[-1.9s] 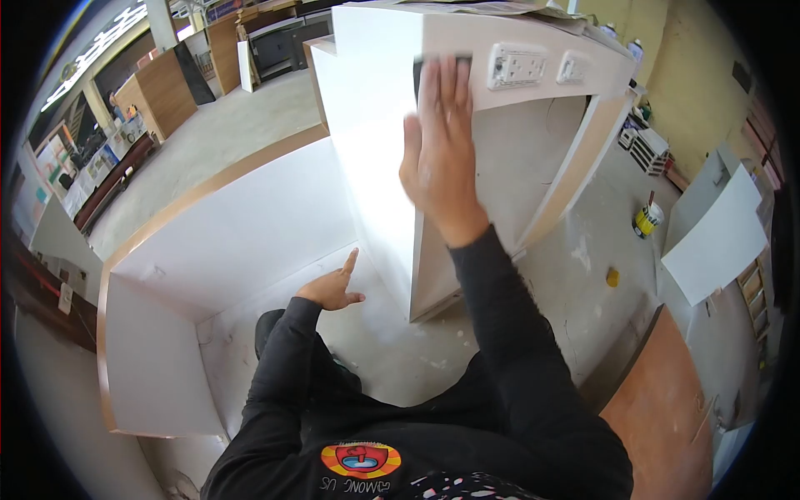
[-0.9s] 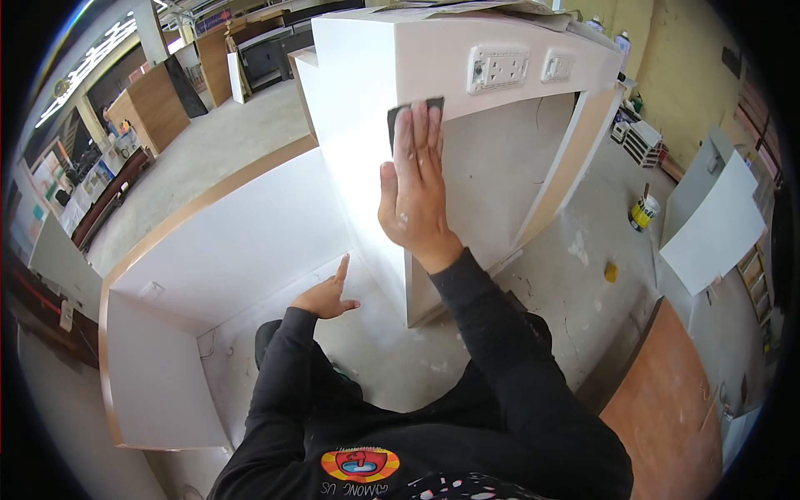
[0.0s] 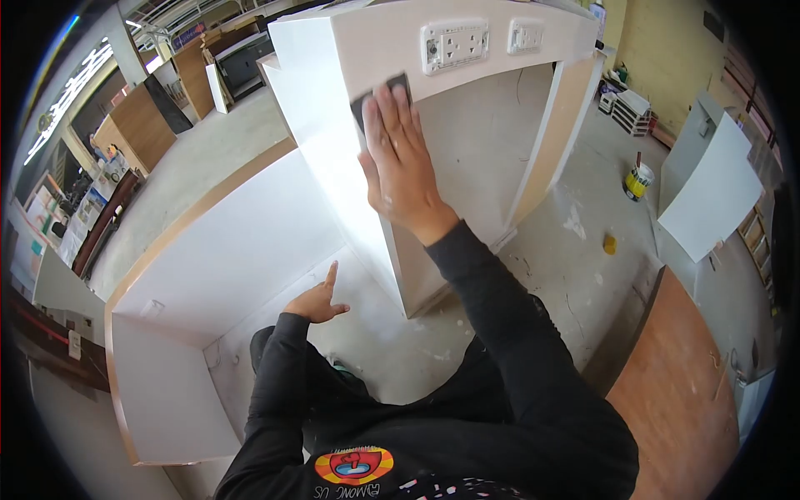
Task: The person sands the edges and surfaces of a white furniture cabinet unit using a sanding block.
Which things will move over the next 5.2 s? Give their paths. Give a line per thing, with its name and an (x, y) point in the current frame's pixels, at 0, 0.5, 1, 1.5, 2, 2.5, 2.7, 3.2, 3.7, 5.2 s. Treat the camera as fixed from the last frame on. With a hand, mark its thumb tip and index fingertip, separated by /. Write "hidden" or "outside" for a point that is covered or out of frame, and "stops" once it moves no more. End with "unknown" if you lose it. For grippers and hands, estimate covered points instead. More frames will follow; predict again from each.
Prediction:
dark gray sanding block: (381, 102) (389, 39) (388, 64) (376, 93) (365, 32) (448, 181) (461, 186) (451, 117) (378, 128) (438, 97)
left hand: (350, 309)/(332, 260) (350, 312)/(332, 262) (348, 313)/(331, 264) (351, 313)/(339, 267) (351, 312)/(340, 273) (380, 239)/(357, 202) (442, 177)/(410, 104) (410, 289)/(410, 243) (380, 366)/(379, 343) (380, 371)/(377, 350)
right hand: (360, 138)/(368, 79) (366, 97)/(377, 39) (356, 109)/(372, 53) (351, 128)/(363, 72) (344, 99)/(359, 40) (463, 187)/(459, 162) (485, 184)/(468, 164) (434, 144)/(449, 100) (385, 152)/(375, 106) (432, 128)/(436, 82)

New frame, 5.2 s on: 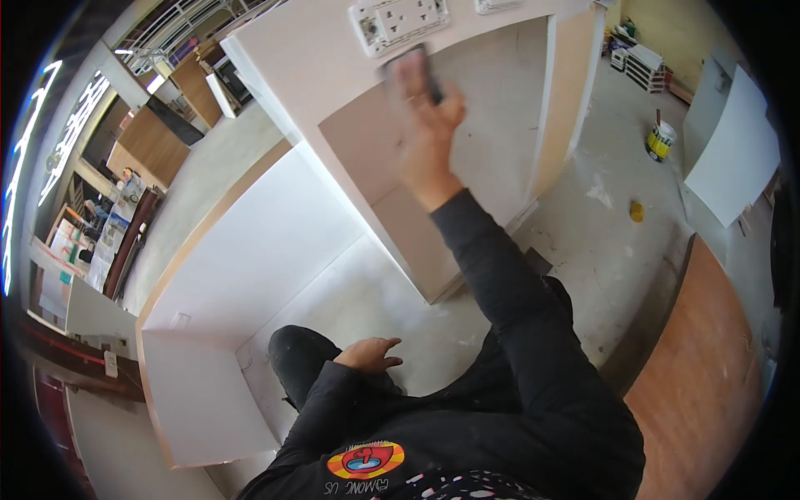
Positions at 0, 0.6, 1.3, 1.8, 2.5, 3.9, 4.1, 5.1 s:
dark gray sanding block: (411, 77) (428, 70) (358, 128) (321, 71) (310, 88) (323, 100) (295, 31) (440, 205)
left hand: (399, 361)/(397, 340) (401, 362)/(399, 340) (402, 359)/(399, 339) (400, 359)/(397, 338) (401, 355)/(400, 334) (402, 355)/(400, 333) (404, 360)/(402, 338) (358, 205)/(318, 190)
right hand: (413, 111)/(402, 62) (419, 108)/(399, 62) (357, 154)/(342, 107) (312, 124)/(315, 71) (301, 135)/(297, 83) (309, 129)/(311, 75) (285, 97)/(287, 34) (448, 196)/(441, 178)

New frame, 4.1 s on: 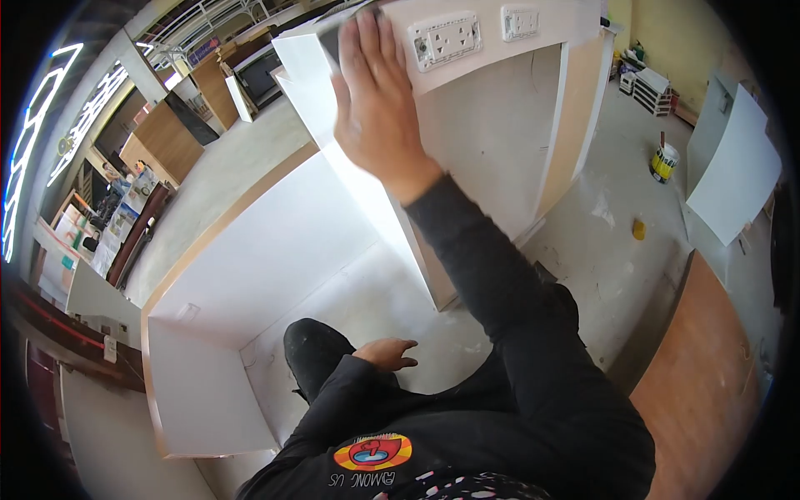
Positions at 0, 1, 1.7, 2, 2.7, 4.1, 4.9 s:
dark gray sanding block: (355, 37) (459, 212) (487, 214) (498, 213) (513, 203) (503, 54) (502, 36)
left hand: (414, 362)/(413, 342) (392, 202)/(356, 185) (400, 213)/(328, 202) (384, 185)/(306, 173) (370, 169)/(294, 146) outside outside
right hand: (339, 95)/(350, 39) (468, 203)/(461, 187) (506, 201)/(485, 192) (519, 199)/(497, 191) (520, 198)/(511, 176) (488, 90)/(485, 40) (497, 73)/(481, 27)

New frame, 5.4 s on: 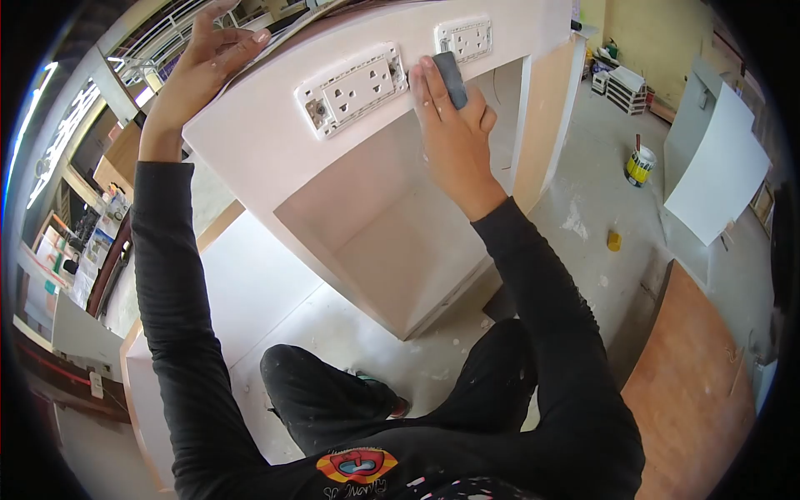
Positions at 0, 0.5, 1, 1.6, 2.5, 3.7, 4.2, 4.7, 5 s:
dark gray sanding block: (441, 84) (433, 51) (442, 87) (439, 75) (423, 31) (432, 68) (428, 35) (443, 62) (443, 57)
left hand: (253, 36)/(241, 6) (253, 36)/(242, 6) (256, 46)/(247, 4) (262, 44)/(243, 3) (210, 20)/(237, 5) outside (180, 24)/(210, 18) (219, 3)/outside outside
right hand: (434, 115)/(413, 58) (436, 97)/(410, 43) (433, 111)/(412, 64) (433, 112)/(411, 56) (380, 132)/(405, 28) (403, 116)/(407, 50) (396, 98)/(407, 27) (408, 108)/(423, 42) (402, 107)/(423, 42)

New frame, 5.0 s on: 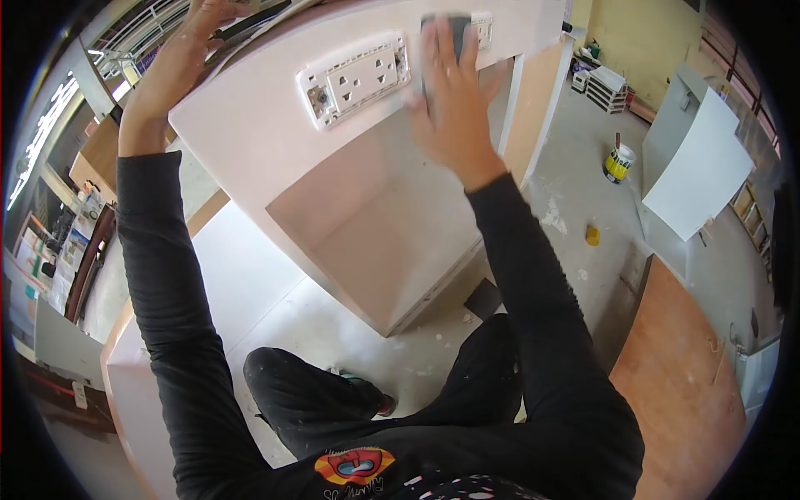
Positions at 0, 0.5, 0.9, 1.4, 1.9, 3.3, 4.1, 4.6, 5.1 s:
dark gray sanding block: (445, 50) (438, 72) (438, 18) (436, 79) (428, 30) (431, 45) (431, 49) (432, 97) (408, 118)
left hand: outside outside outside outside outside outside outside outside (229, 10)/outside
right hand: (399, 99)/(426, 34) (397, 104)/(424, 39) (390, 78)/(421, 12) (403, 107)/(418, 43) (397, 85)/(410, 18) (397, 90)/(413, 24) (383, 125)/(416, 40) (428, 135)/(418, 84) (374, 161)/(405, 92)

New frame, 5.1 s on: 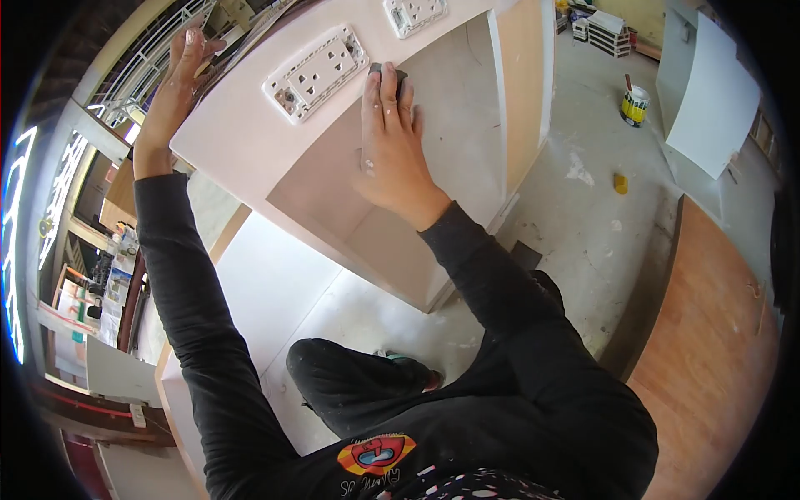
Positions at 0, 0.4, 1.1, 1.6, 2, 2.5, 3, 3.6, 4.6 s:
dark gray sanding block: (385, 97) (381, 98) (392, 76) (384, 99) (393, 71) (351, 132) (372, 109) (395, 168) (444, 170)
left hand: (196, 52)/(211, 22) (191, 39)/(204, 20) (186, 38)/(200, 17) (184, 41)/(198, 15) unknown
right hand: (365, 144)/(375, 75) (363, 140)/(377, 71) (372, 120)/(381, 56) (373, 130)/(377, 64) (386, 129)/(381, 55) (344, 163)/(358, 93) (351, 164)/(364, 90) (392, 184)/(398, 139) (452, 193)/(485, 142)

